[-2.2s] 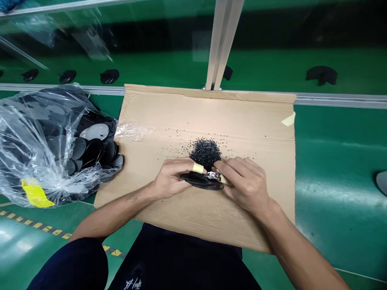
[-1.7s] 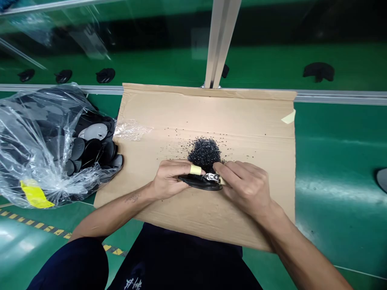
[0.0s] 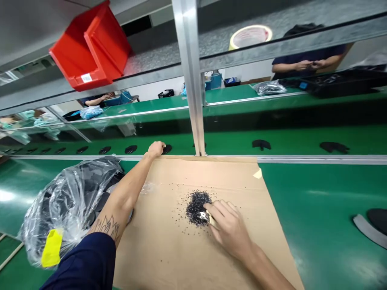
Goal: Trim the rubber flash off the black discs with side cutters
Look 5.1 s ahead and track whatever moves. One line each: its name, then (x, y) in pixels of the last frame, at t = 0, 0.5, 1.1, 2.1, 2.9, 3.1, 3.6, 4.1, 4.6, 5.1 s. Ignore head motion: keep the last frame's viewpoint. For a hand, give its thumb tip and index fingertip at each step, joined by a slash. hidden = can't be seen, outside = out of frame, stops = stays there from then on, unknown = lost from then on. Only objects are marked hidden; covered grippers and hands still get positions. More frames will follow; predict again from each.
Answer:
side cutters with yellow handles: (207, 217) (206, 221) (215, 214) hidden (206, 228) (203, 235) (204, 237) (211, 208) stops
black disc assembly: (166, 148) (156, 149) stops
black notched disc: (199, 145) (193, 148) (181, 155) hidden (184, 232) (187, 221) (191, 209) (193, 212) stops
black round disc: hidden hidden hidden hidden (188, 208) (183, 200) (182, 206) (182, 208) (188, 212) (187, 212)
left hand: (170, 145)/(168, 142) (203, 143)/(199, 141) (186, 156)/(185, 153) (114, 187)/(117, 188) (187, 216)/(186, 211) (184, 199)/(182, 196) (185, 201)/(184, 204) (184, 201)/(181, 205) (186, 206)/(186, 209) (187, 206)/(188, 204)
right hand: (215, 214)/(203, 206) (214, 217)/(203, 210) (207, 209)/(203, 196) unknown

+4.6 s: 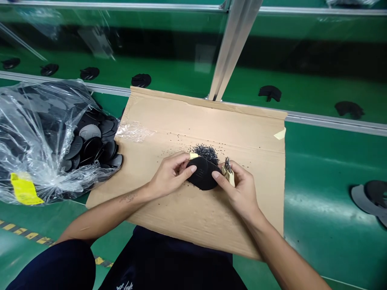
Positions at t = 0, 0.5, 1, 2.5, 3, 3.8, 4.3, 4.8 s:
side cutters with yellow handles: (229, 172) (230, 175) (228, 177) (220, 191) (219, 189) (227, 182) (214, 182) (217, 178)
black notched disc: (206, 175) (206, 175) (204, 175) (200, 185) (198, 186) (198, 177) (195, 181) (197, 184)
black round disc: (198, 171) (198, 171) (197, 172) (195, 185) (193, 185) (193, 177) (193, 181) (195, 184)
left hand: (197, 165)/(196, 167) (198, 165)/(198, 162) (198, 166)/(193, 171) (201, 184)/(207, 175) (200, 185)/(207, 175) (201, 182)/(207, 169) (203, 186)/(207, 176) (201, 183)/(207, 176)
right hand: (212, 168)/(219, 174) (211, 169)/(218, 176) (209, 171)/(215, 176) (206, 184)/(202, 183) (206, 184)/(202, 183) (211, 178)/(208, 173) (213, 177)/(206, 171) (217, 173)/(212, 171)

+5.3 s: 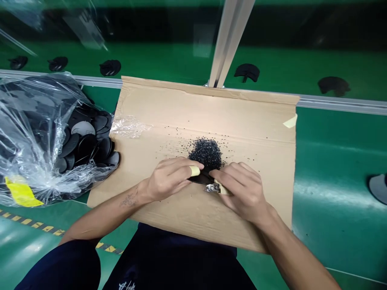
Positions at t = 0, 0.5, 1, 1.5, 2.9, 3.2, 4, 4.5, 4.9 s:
side cutters with yellow handles: (217, 188) (229, 174) (219, 180) (218, 177) (220, 182) (218, 172) (229, 175) (227, 174) (221, 176)
black notched disc: (201, 178) (201, 177) (203, 185) (204, 183) (205, 188) (208, 187) (203, 171) (153, 67) (135, 62)
black round disc: (199, 178) (198, 178) (200, 185) (202, 183) (203, 189) (205, 187) (199, 172) (152, 67) (135, 62)
black notched disc: (247, 72) (247, 72) (247, 72) (247, 72) (247, 72) (247, 72) (247, 72) (247, 72) (273, 16)
left hand: (198, 175)/(201, 173) (201, 178)/(198, 171) (201, 185)/(197, 177) (198, 174)/(205, 171) (203, 182)/(210, 178) (199, 174)/(206, 175) (204, 158)/(202, 159) (150, 62)/(152, 67) (221, 74)/(215, 75)
right hand: (213, 176)/(208, 175) (223, 168)/(216, 163) (216, 170)/(211, 167) (220, 166)/(213, 166) (220, 171)/(212, 171) (230, 165)/(216, 163) (231, 166)/(220, 163) (228, 169)/(223, 161) (230, 174)/(217, 162)

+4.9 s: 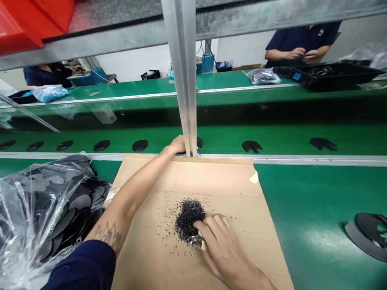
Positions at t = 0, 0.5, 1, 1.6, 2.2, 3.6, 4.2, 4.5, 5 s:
side cutters with yellow handles: (200, 241) (205, 239) (209, 236) (208, 234) (216, 226) (211, 235) (210, 236) stops
black notched disc: (197, 143) (167, 169) (184, 236) (185, 234) (190, 230) (185, 231) (182, 231) stops
black round disc: hidden hidden hidden (105, 198) (162, 212) (178, 225) (176, 227) (176, 228) (175, 230)
left hand: (193, 145)/(189, 145) (159, 176)/(157, 175) (100, 215)/(95, 206) (103, 206)/(103, 194) (161, 228)/(168, 192) (179, 222)/(179, 210) (178, 223)/(181, 221) (178, 224)/(182, 220) (178, 227)/(180, 222)
right hand: (208, 237)/(194, 224) (200, 229)/(194, 209) (185, 234)/(193, 226) (186, 231)/(195, 226) (194, 225)/(204, 225) (187, 232)/(197, 231) (186, 234)/(195, 228) stops

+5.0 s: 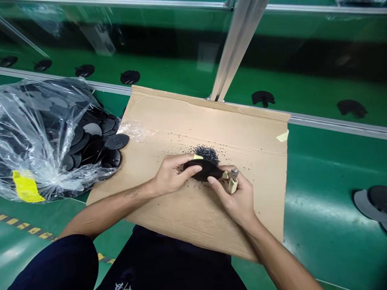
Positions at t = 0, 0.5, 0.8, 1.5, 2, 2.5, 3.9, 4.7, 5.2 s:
side cutters with yellow handles: (233, 180) (226, 192) (226, 193) (226, 190) (230, 197) (224, 199) (220, 177) (221, 179) (222, 174)
black notched disc: (206, 171) (204, 180) (203, 182) (204, 180) (198, 180) (196, 190) (198, 177) (199, 178) (198, 168)
black round disc: (197, 169) (198, 179) (197, 182) (197, 180) (194, 180) (192, 191) (195, 177) (195, 178) (195, 168)
left hand: (203, 167)/(203, 164) (208, 184)/(213, 169) (206, 183)/(213, 174) (209, 185)/(213, 172) (205, 188)/(210, 177) (204, 187)/(204, 189) (206, 183)/(208, 174) (206, 185)/(211, 174) (201, 171)/(204, 163)
right hand: (209, 175)/(214, 171) (213, 182)/(207, 180) (212, 183)/(205, 179) (212, 182)/(206, 181) (212, 184)/(210, 185) (210, 187)/(208, 188) (221, 172)/(212, 167) (221, 172)/(215, 172) (218, 172)/(213, 165)

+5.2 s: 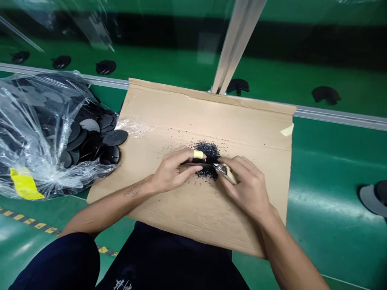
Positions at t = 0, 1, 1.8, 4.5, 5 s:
side cutters with yellow handles: (224, 170) (224, 173) (223, 175) (208, 187) (238, 177)
black notched disc: (199, 164) (209, 175) (210, 179) (158, 70) (158, 70)
black round disc: (195, 164) (205, 175) (207, 179) (158, 70) (158, 70)
black notched disc: (238, 85) (238, 85) (238, 85) hidden (215, 177)
left hand: (202, 167)/(205, 159) (196, 168)/(209, 166) (195, 171)/(209, 169) unknown
right hand: (220, 168)/(214, 161) (224, 165)/(218, 163) (225, 166)/(218, 166) (216, 179)/(208, 177) (221, 169)/(218, 160)

